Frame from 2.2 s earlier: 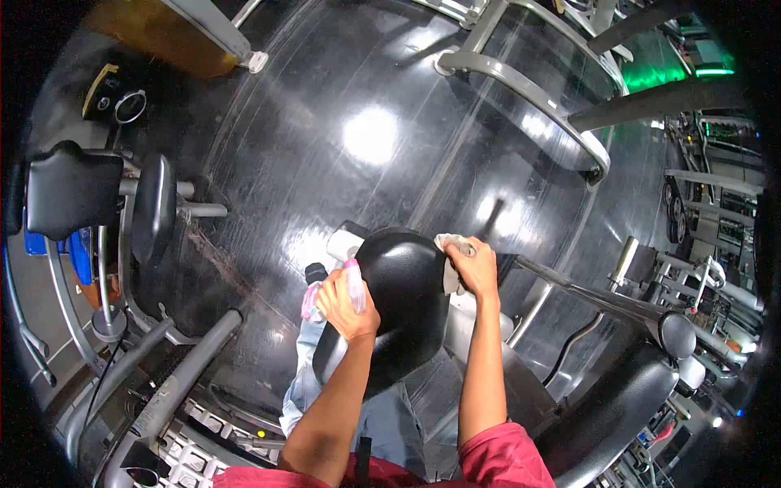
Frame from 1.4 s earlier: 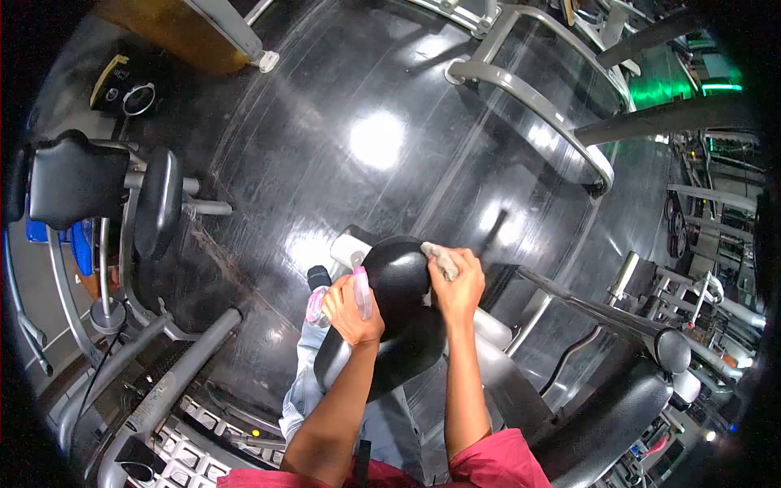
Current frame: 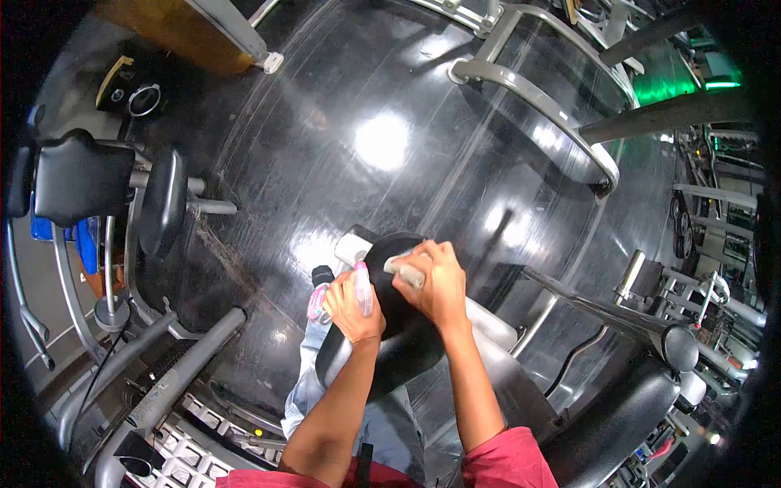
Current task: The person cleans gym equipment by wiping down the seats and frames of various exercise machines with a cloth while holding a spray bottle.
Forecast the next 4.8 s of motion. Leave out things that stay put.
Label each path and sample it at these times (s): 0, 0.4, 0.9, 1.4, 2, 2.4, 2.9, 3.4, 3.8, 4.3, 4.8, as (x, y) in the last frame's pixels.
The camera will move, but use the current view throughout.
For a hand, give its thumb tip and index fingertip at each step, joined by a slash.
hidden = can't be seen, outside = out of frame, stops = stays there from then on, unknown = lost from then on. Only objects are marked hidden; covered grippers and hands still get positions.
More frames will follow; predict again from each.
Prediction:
clear spray bottle with pink nozzle: (339, 299) (340, 296) (339, 297) (340, 296) (340, 297) (343, 296) (326, 325) stops
beige cleaning cloth: (406, 271) (434, 249) (438, 239) (398, 235) (383, 241) (407, 241) (390, 271) (368, 282) (389, 293) (413, 299) (432, 299)
left hand: (369, 281)/(357, 270) (370, 283)/(357, 270) (369, 283)/(356, 271) (370, 283)/(356, 270) (371, 280)/(357, 269) (373, 283)/(360, 268) (353, 312)/(341, 300) (356, 310)/(342, 299) (354, 307)/(342, 296) (349, 305)/(340, 296) (347, 305)/(339, 296)
right hand: (405, 272)/(405, 259) (423, 240)/(430, 233) (423, 230)/(435, 222) (388, 237)/(396, 218) (367, 252)/(374, 232) (396, 245)/(405, 230) (382, 275)/(390, 260) (368, 288)/(368, 273) (387, 293)/(389, 277) (408, 296)/(418, 284) (430, 291)/(439, 283)

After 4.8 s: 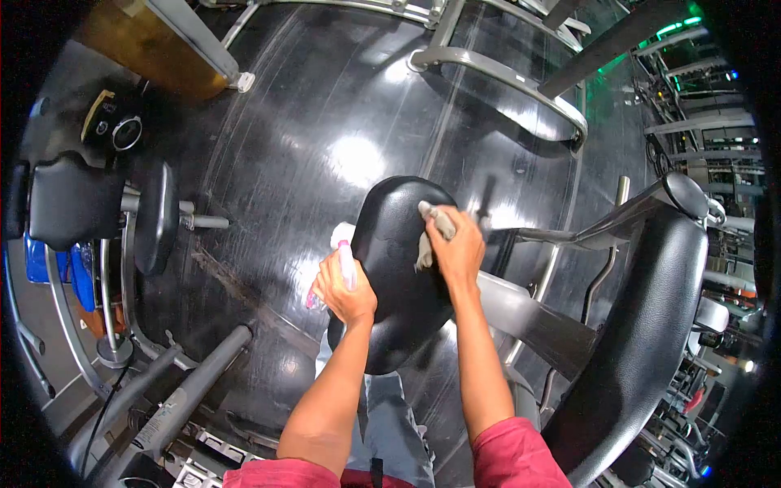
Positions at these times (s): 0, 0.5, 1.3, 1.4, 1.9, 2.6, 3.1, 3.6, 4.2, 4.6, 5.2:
clear spray bottle with pink nozzle: (332, 278) (332, 280) (332, 279) (332, 278) (332, 277) (327, 272) (384, 294) (378, 325) stops
beige cleaning cloth: (434, 228) (451, 239) (448, 275) (452, 279) (458, 281) (422, 313) (422, 314) (422, 317) (452, 246) (463, 252) (460, 250)
left hand: (352, 256)/(342, 249) (351, 256)/(339, 249) (349, 255)/(339, 247) (348, 255)/(338, 247) (349, 253)/(337, 247) (346, 246)/(339, 249) (424, 241)/(408, 259) (383, 254)/(392, 269) (379, 255)/(390, 269) stops
right hand: (430, 219)/(438, 212) (450, 228)/(459, 220) (448, 261)/(455, 255) (452, 265)/(459, 259) (460, 268)/(465, 269) (429, 286)/(415, 287) (427, 287)/(415, 287) (426, 292)/(415, 292) (446, 249)/(453, 236) (459, 243)/(465, 236) (462, 234)/(464, 236)

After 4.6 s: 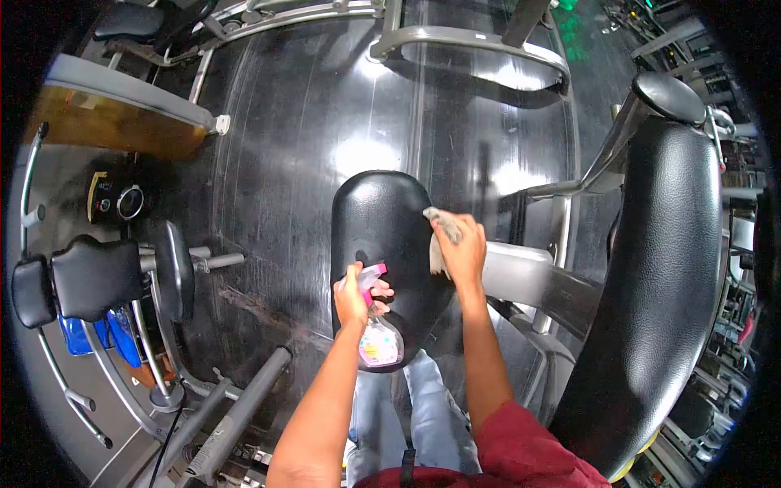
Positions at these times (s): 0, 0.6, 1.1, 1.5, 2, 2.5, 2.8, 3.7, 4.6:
beige cleaning cloth: (443, 233) (444, 231) (461, 261) (458, 289) (447, 267) (446, 257) (434, 292) (417, 262) (424, 262)
right hand: (435, 225)/(442, 216) (441, 214)/(448, 215) (451, 246)/(459, 247) (456, 268)/(464, 265) (441, 259)/(447, 249) (441, 250)/(447, 240) (428, 291)/(429, 274) (414, 264)/(414, 248) (416, 259)/(416, 245)

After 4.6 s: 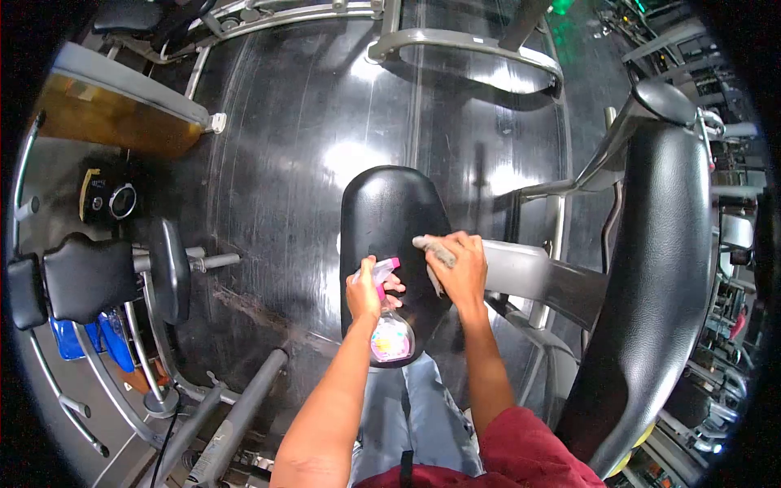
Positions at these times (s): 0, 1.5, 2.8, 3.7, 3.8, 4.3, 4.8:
clear spray bottle with pink nozzle: (387, 318) (334, 320) (336, 323) stops
beige cleaning cloth: (436, 255) (404, 258) (368, 256) (351, 232) (350, 252) (354, 265) (355, 277)
left hand: (370, 252)/(390, 266) (350, 297)/(341, 293) (353, 302)/(339, 298) (349, 304)/(333, 302) (344, 306)/(329, 305) (340, 307)/(326, 306) (346, 303)/(330, 301)
right hand: (427, 253)/(428, 239) (400, 258)/(394, 244) (370, 259)/(354, 244) (342, 250)/(342, 235) (344, 270)/(341, 251) (343, 274)/(345, 262) (354, 282)/(349, 270)

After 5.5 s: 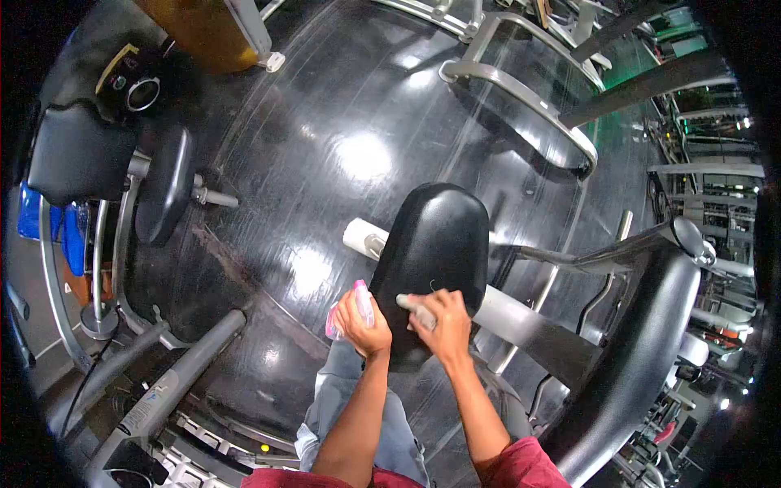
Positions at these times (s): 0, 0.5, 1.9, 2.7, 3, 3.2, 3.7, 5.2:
beige cleaning cloth: (419, 312) (417, 328) (464, 311) (446, 343) (470, 318) (458, 329) (461, 323) (425, 363)
right hand: (414, 312)/(412, 295) (413, 325)/(419, 310) (466, 306)/(475, 299) (455, 332)/(460, 329) (481, 306)/(485, 304) (471, 317)/(471, 316) (479, 307)/(470, 306) (429, 354)/(435, 353)

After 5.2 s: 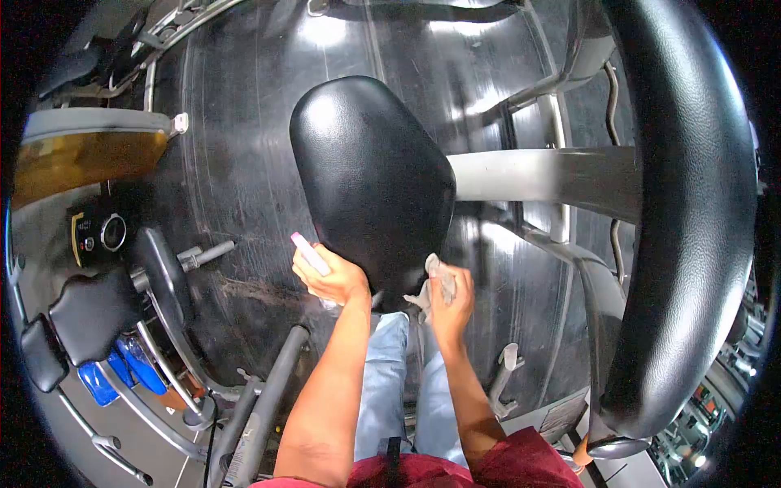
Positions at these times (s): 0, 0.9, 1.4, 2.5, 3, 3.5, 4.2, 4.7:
clear spray bottle with pink nozzle: (317, 267) (318, 265) (318, 264) (316, 269) (317, 317) (334, 324) (345, 310) (345, 308)
beige cleaning cloth: (436, 282) (415, 268) (407, 257) (426, 234) (421, 228) (421, 228) (423, 237) (389, 281)
left hand: (316, 241)/(306, 242) (317, 240)/(306, 241) (319, 240)/(305, 243) (317, 243)/(305, 245) (321, 282)/(330, 291) (326, 301)/(333, 302) (332, 285)/(327, 291) (337, 284)/(327, 289)
right hand: (434, 269)/(442, 263) (412, 268)/(414, 250) (406, 258)/(401, 241) (395, 223)/(397, 229) (389, 210)/(388, 216) (389, 208)/(388, 215) (393, 223)/(392, 220) (392, 279)/(372, 268)

